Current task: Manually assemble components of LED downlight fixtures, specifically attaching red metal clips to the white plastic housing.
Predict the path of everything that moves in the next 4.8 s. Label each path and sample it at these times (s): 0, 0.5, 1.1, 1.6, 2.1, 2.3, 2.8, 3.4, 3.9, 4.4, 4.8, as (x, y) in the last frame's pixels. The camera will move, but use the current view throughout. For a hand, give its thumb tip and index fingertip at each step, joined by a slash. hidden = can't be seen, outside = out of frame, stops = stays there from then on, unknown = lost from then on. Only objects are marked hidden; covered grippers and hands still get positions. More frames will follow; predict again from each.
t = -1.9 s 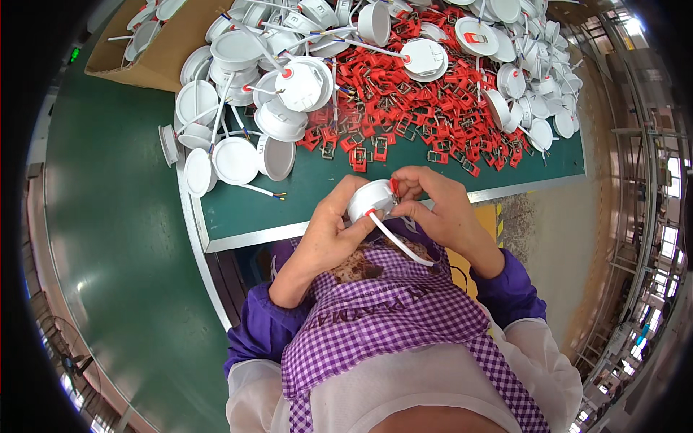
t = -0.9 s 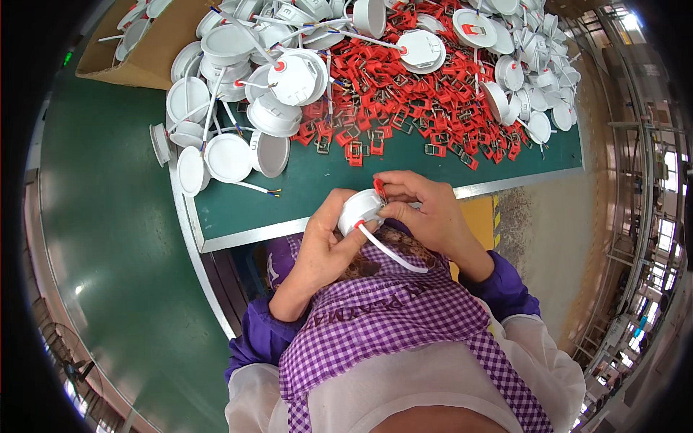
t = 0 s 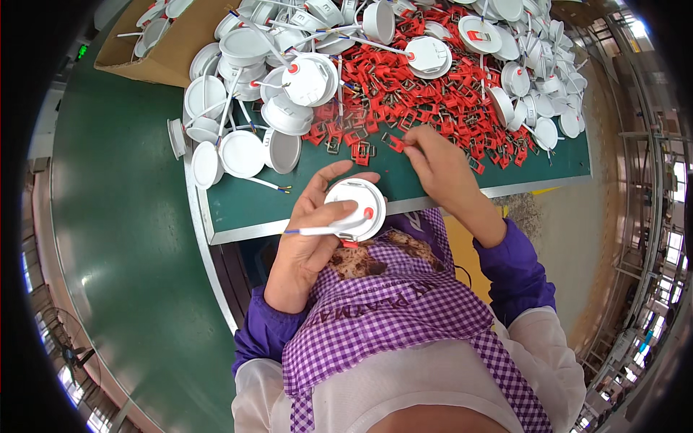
white round downlight with cable: (355, 209) (354, 192) (360, 189) (355, 202) (347, 210) (348, 208) hidden hidden hidden hidden hidden
white round downlight with cable: (283, 150) (283, 150) (283, 150) (283, 150) (283, 150) (283, 150) (283, 150) (308, 179) (384, 214) (368, 179) (364, 174)
red metal spring clip: hidden (378, 169) (379, 172) (376, 189) (360, 187) (360, 182) hidden hidden hidden hidden hidden
red metal spring clip: (394, 142) (392, 142) (392, 142) (392, 142) (392, 142) (388, 138) hidden hidden (417, 147) (394, 158) (388, 161)
left hand: (351, 196)/(350, 164) (367, 189)/(354, 175) (371, 193)/(361, 173) (380, 217)/(367, 191) (371, 205)/(356, 195) (357, 192)/(343, 178) (274, 139)/(245, 120) (297, 178)/(291, 163) (364, 192)/(373, 168) (378, 179)/(361, 155) (378, 178)/(364, 157)
right hand: (408, 154)/(409, 144) (391, 179)/(392, 170) (390, 193)/(385, 180) (378, 205)/(371, 183) (391, 176)/(387, 156) (389, 157)/(394, 145) (386, 157)/(394, 151) (403, 162)/(407, 158) (414, 158)/(425, 156) (404, 174)/(405, 163) (399, 181)/(399, 171)

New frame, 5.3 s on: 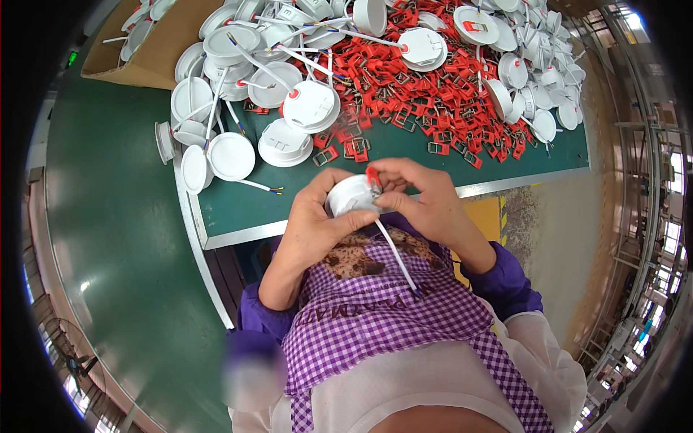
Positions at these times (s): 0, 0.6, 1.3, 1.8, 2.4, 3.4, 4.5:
white round downlight with cable: (353, 198) (335, 209) (349, 199) (344, 193) (337, 188) (344, 196) (332, 221)
red metal spring clip: (374, 179) (338, 182) hidden hidden hidden hidden hidden
red metal spring clip: (361, 149) (361, 149) (361, 149) (364, 159) (368, 170) (372, 182) (344, 197)
left hand: (369, 204)/(355, 178) (352, 196)/(341, 190) (326, 192)/(327, 173) (332, 199)/(329, 181) (349, 189)/(333, 188) (360, 208)/(345, 192) (359, 216)/(342, 203)
right hand: (380, 195)/(375, 163) (370, 164)/(372, 143) (408, 147)/(408, 137) (390, 183)/(390, 170) (382, 174)/(377, 165) (370, 202)/(369, 169) (409, 180)/(410, 165)

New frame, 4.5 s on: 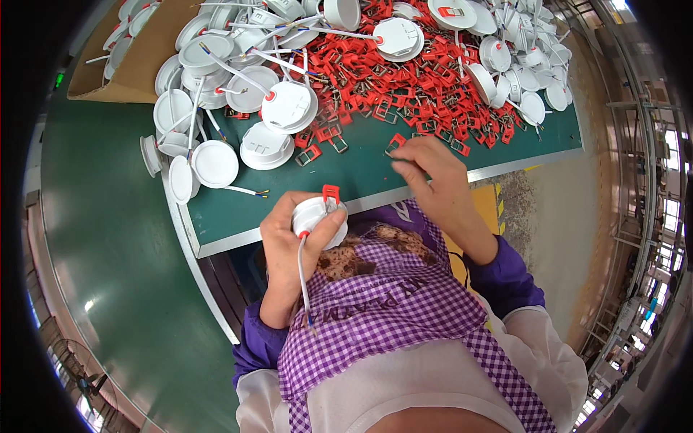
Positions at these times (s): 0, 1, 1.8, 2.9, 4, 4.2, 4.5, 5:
white round downlight with cable: (266, 145) (266, 145) (307, 189) (342, 165) (354, 194) (349, 194) (361, 195) (358, 186)
red metal spring clip: (395, 144) (386, 142) (358, 154) (372, 153) hidden hidden hidden hidden
left hand: (346, 215)/(328, 203) (275, 148)/(240, 143) (307, 204)/(306, 168) (363, 171)/(347, 150) (361, 209)/(347, 185) (350, 201)/(341, 179) (366, 195)/(360, 173) (373, 190)/(362, 173)
right hand: (395, 174)/(395, 159) (387, 160)/(393, 151) (366, 159)/(365, 154) (379, 170)/(379, 161) (407, 161)/(413, 142) (405, 153)/(415, 145) (407, 169)/(414, 161) (396, 182)/(393, 171)

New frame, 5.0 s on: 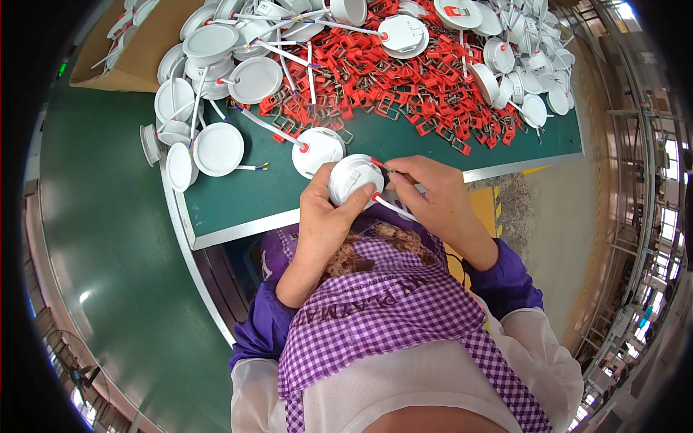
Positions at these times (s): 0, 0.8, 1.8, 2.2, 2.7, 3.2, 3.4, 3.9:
white round downlight with cable: (356, 181) (358, 190) (242, 159) hidden hidden hidden hidden hidden
white round downlight with cable: (318, 152) (318, 152) (318, 152) (318, 152) (321, 164) (329, 168) (331, 168) (334, 162)
red metal spring clip: (380, 165) (383, 171) (232, 116) hidden hidden hidden hidden hidden
red metal spring clip: hidden hidden (350, 129) (371, 132) (376, 139) (358, 151) (354, 150) (357, 144)
left hand: (371, 186)/(361, 169) (376, 203)/(366, 182) (210, 125)/(222, 114) (232, 117)/(216, 103) (317, 153)/(313, 144) (333, 163)/(315, 138) (337, 168)/(320, 147) (350, 171)/(331, 149)
right hand: (395, 179)/(393, 167) (389, 186)/(389, 161) (370, 153)/(364, 143) (380, 147)/(384, 136) (383, 145)/(383, 138) (365, 157)/(368, 152) (365, 165)/(366, 156) (365, 164)/(368, 154)

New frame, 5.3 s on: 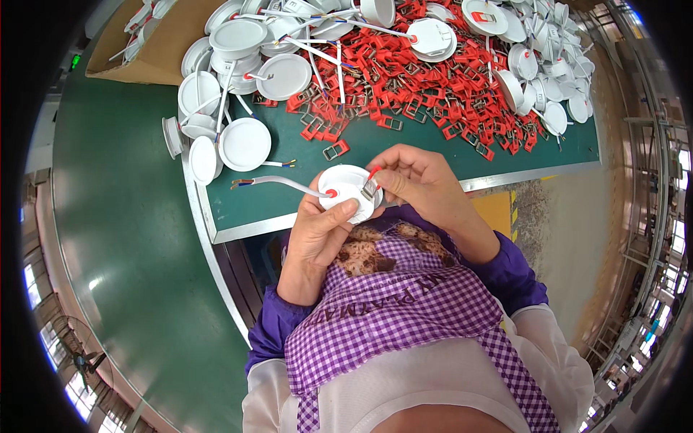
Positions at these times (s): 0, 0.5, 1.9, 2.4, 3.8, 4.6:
white round downlight with cable: (349, 194) (343, 204) (335, 225) (332, 223) (353, 230) (342, 212)
red metal spring clip: (371, 182) (359, 196) (341, 228) (337, 228) (365, 221) (339, 209)
left hand: (353, 200)/(347, 168) (338, 207)/(343, 179) (338, 261)/(333, 214) (333, 260)/(329, 211) (386, 249)/(363, 210) (351, 238)/(340, 195)
right hand: (375, 174)/(371, 166) (359, 183)/(364, 198) (345, 213)/(354, 210) (340, 218)/(347, 211) (364, 209)/(368, 196) (357, 239)/(348, 188)

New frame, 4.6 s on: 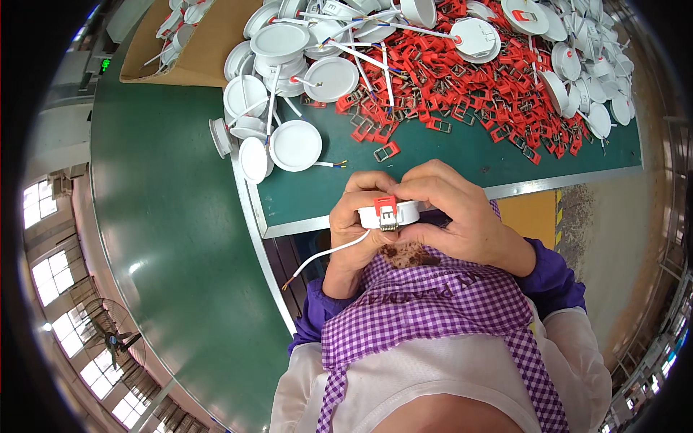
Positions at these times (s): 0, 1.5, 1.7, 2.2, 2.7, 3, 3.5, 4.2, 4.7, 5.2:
white round downlight with cable: (389, 214) (407, 200) (398, 184) (403, 184) (407, 190) (400, 205) (379, 215) hidden hidden hidden
white round downlight with cable: (296, 145) (296, 145) (296, 145) (296, 145) (296, 145) (296, 145) (296, 145) (296, 145) (294, 155) (354, 154)
red metal spring clip: (439, 124) (432, 153) (425, 162) (416, 168) (425, 173) (418, 195) (382, 193) hidden hidden hidden
red metal spring clip: (387, 152) (387, 152) (387, 152) (387, 152) (387, 152) (387, 152) (381, 153) hidden hidden (428, 122)
left hand: (396, 240)/(388, 198) (414, 211)/(403, 183) (410, 190)/(398, 172) (417, 185)/(404, 167) (421, 196)/(411, 176) (428, 217)/(412, 193) (387, 204)/(380, 193) (294, 173)/(304, 123) (318, 179)/(284, 119) (363, 155)/(364, 132)
right hand: (402, 241)/(395, 193) (444, 157)/(441, 152) (437, 170)/(439, 157) (437, 187)/(430, 172) (436, 187)/(438, 167) (426, 206)/(419, 182) (400, 165)/(388, 149) (406, 175)/(396, 163) (416, 158)/(417, 149) (431, 128)/(431, 122)

